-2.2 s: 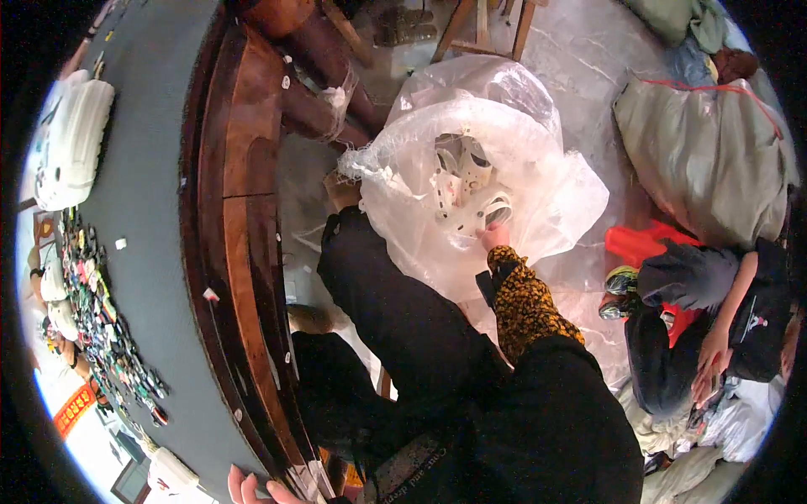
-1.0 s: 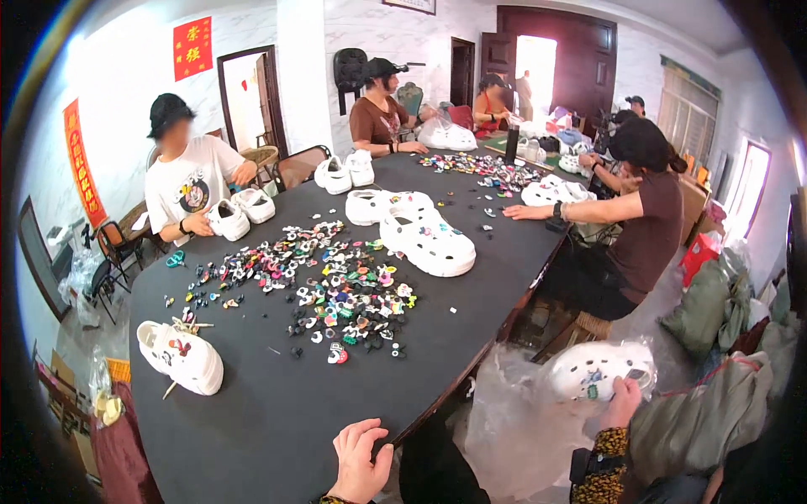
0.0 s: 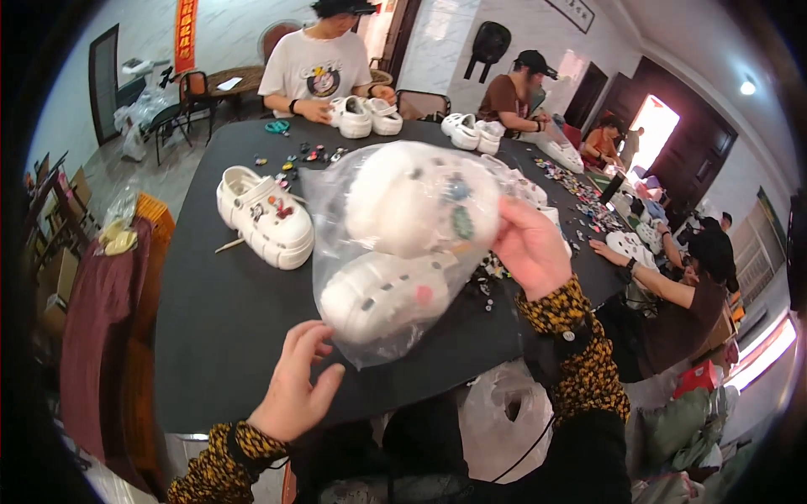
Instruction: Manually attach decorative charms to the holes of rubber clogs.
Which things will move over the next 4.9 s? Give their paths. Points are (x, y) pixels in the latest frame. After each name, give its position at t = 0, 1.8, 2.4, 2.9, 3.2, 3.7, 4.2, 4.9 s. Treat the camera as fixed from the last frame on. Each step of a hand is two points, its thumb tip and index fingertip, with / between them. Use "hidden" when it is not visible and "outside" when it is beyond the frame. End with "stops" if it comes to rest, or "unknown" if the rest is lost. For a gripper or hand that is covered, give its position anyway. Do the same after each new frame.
clear plastic shoe bag: (397, 248) (364, 238) (363, 235) (367, 234) (365, 237) (342, 259) (344, 267) (345, 270)
white clog with pink charms: (385, 296) (374, 275) (374, 275) (374, 275) (374, 275) (374, 275) (374, 275) (341, 289)
white clog with green and blue charms: (419, 202) (380, 212) (380, 212) (380, 212) (380, 212) (380, 212) (380, 212) (375, 230)
thin white string: hidden (435, 356) (414, 360) hidden hidden hidden hidden hidden
left hand: (337, 372)/(330, 331) (305, 335)/(299, 335) (287, 339)/(287, 335) (287, 335)/(287, 330) (282, 340)/(281, 337) (245, 353)/(243, 349) (235, 362)/(234, 363) (239, 350)/(238, 345)
right hand: (504, 200)/(489, 193) (512, 337)/(511, 332) (467, 415)/(459, 414) (579, 394)/(581, 394) (571, 352)/(580, 363) (515, 290)/(514, 286) (439, 251)/(436, 245) (426, 297)/(398, 288)

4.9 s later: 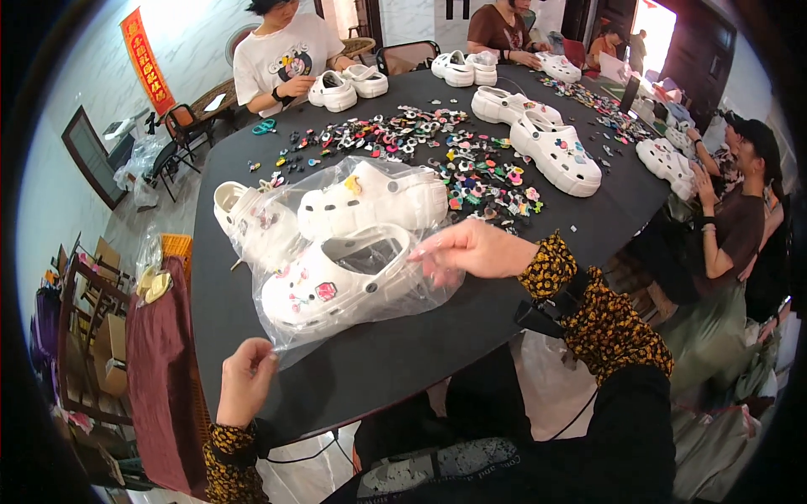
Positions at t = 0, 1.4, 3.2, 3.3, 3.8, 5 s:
clear plastic shoe bag: (351, 252) (369, 262) (326, 313) (327, 313) (335, 321) (312, 317)
white clog with pink charms: (340, 278) (370, 287) (496, 183) (494, 180) (486, 189) (486, 189)
white clog with green and blue charms: (372, 202) (373, 208) hidden hidden hidden (500, 145)
left hand: (270, 357)/(269, 352) (284, 279)/(291, 290) (236, 338)/(228, 308) (236, 340)/(228, 307) (258, 348)/(252, 308) (224, 303)/(221, 291)
right hand: (442, 260)/(410, 257) (436, 208)/(436, 196) (547, 151)/(549, 145) (545, 152)/(548, 146) (408, 139)/(403, 127) (255, 228)/(258, 208)

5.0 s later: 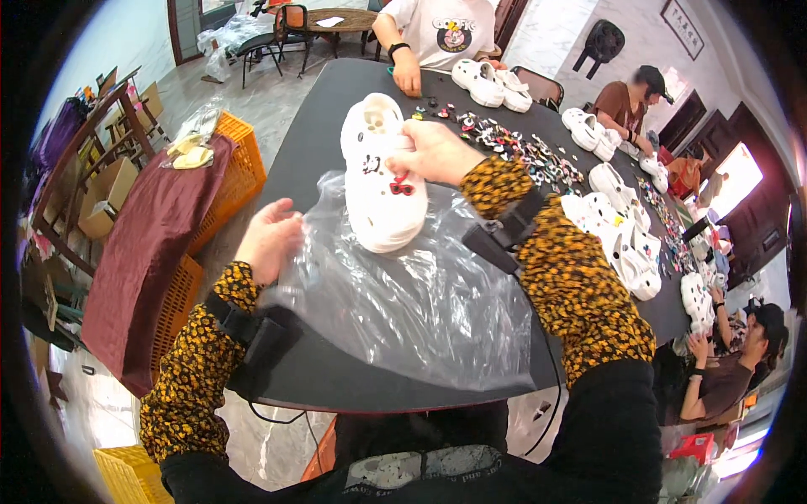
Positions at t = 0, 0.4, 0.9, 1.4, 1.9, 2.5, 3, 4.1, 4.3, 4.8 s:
clear plastic shoe bag: (406, 287) (427, 275) stops
white clog with pink charms: (618, 252) (618, 252) (618, 252) (618, 252) (591, 245) (510, 272) (429, 282) stops
white clog with green and blue charms: (593, 217) (593, 217) (593, 217) (596, 227) (601, 226) (571, 265) (550, 310) (625, 363) stops
left hand: (297, 218)/(292, 202) (210, 214)/(215, 190) (398, 304)/(410, 230) (465, 347)/(471, 309) (496, 357)/(506, 321) (481, 289)/(464, 267) (398, 281)/(390, 241) (696, 280)/(678, 258) (700, 306)/(681, 302) (709, 369)/(693, 364)
right hand: (392, 165)/(400, 147) (460, 183)/(462, 157) (623, 236)/(627, 225) (612, 259)/(618, 244) (619, 233)/(614, 209) (563, 302)/(562, 296) (492, 371)/(496, 347) (357, 492)/(341, 492) (243, 449)/(235, 442) (247, 453)/(237, 447)

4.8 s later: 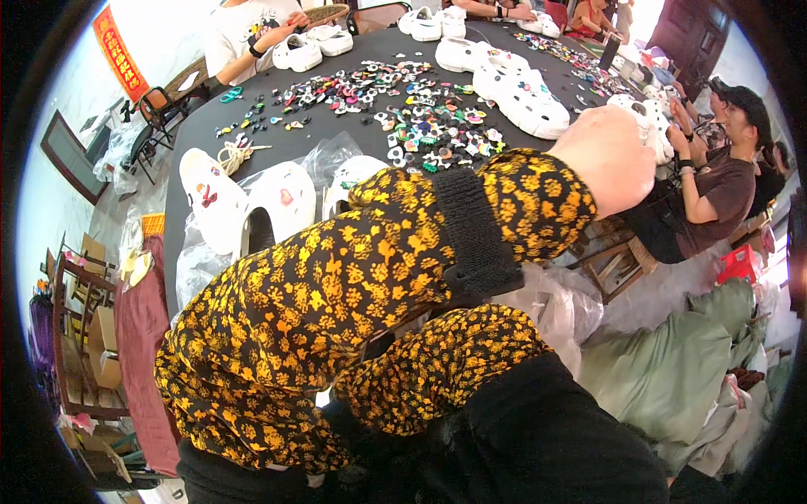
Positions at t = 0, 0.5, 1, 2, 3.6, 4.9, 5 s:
white clog with green and blue charms: (354, 186) (354, 186) (354, 186) (361, 230) stops
left hand: (648, 163)/(621, 168) (619, 111)/(593, 117) (393, 141)/(399, 136) (372, 311)/(363, 291) (371, 311)/(359, 297) unknown
right hand: (267, 466)/(259, 465) (266, 463)/(254, 463) (338, 439)/(342, 435) (411, 195)/(408, 181) (410, 140)/(404, 137) (400, 140)/(394, 142) (400, 137)/(391, 136)

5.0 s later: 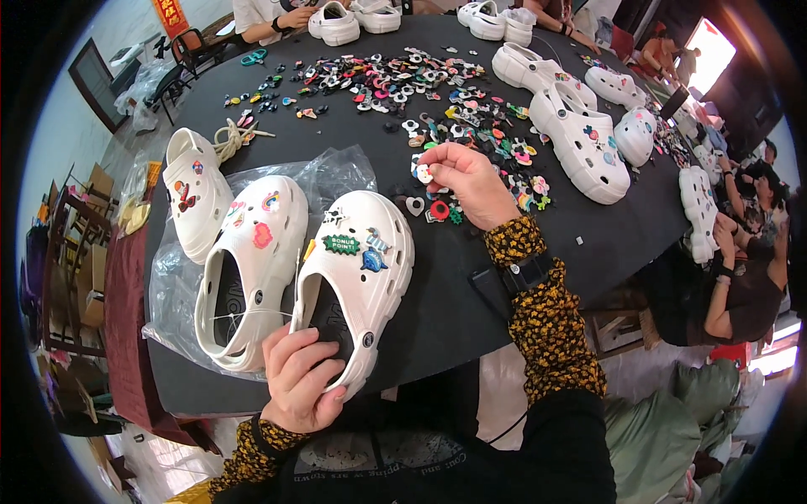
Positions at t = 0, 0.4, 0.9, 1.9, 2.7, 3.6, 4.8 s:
small white and blue charm: (424, 173) (425, 170) (397, 199) (379, 223) (390, 252) (382, 253) (376, 265)
left hand: (346, 387)/(337, 364) (347, 388)/(338, 363) (346, 387)/(337, 364) (348, 386)/(337, 364) (356, 380)/(347, 357) (373, 335)/(368, 289) (360, 332)/(370, 311)
right hand: (428, 167)/(418, 162) (432, 165)/(416, 157) (403, 192)/(390, 187) (387, 213)/(382, 207) (384, 263)/(388, 258) (385, 272)/(383, 265) (395, 306)/(371, 279)

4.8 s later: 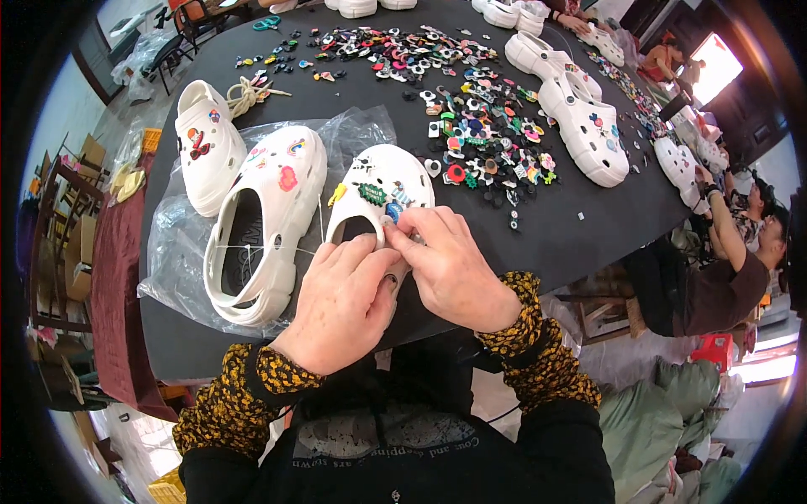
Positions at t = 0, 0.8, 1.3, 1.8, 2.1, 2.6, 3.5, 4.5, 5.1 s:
white clog with green and blue charms: (376, 229) (373, 239) (375, 248) (369, 247) stops
small pink and green charm: hidden hidden hidden hidden hidden hidden (458, 145) (436, 134) (416, 124)
left hand: (380, 282)/(394, 259) (375, 280)/(392, 258) (352, 269)/(358, 242) (281, 246)/(264, 215) (278, 251)/(266, 217) (249, 263)/(252, 234) (262, 258)/(257, 234) (268, 261)/(258, 236) (269, 261)/(258, 237)
right hand: (415, 258)/(394, 229) (412, 248)/(399, 239) (454, 204)/(436, 198) (492, 164)/(483, 157) (466, 164)/(459, 155) (471, 171)/(468, 161) (464, 141)/(463, 139) (459, 148)/(454, 143) (422, 121)/(415, 110)

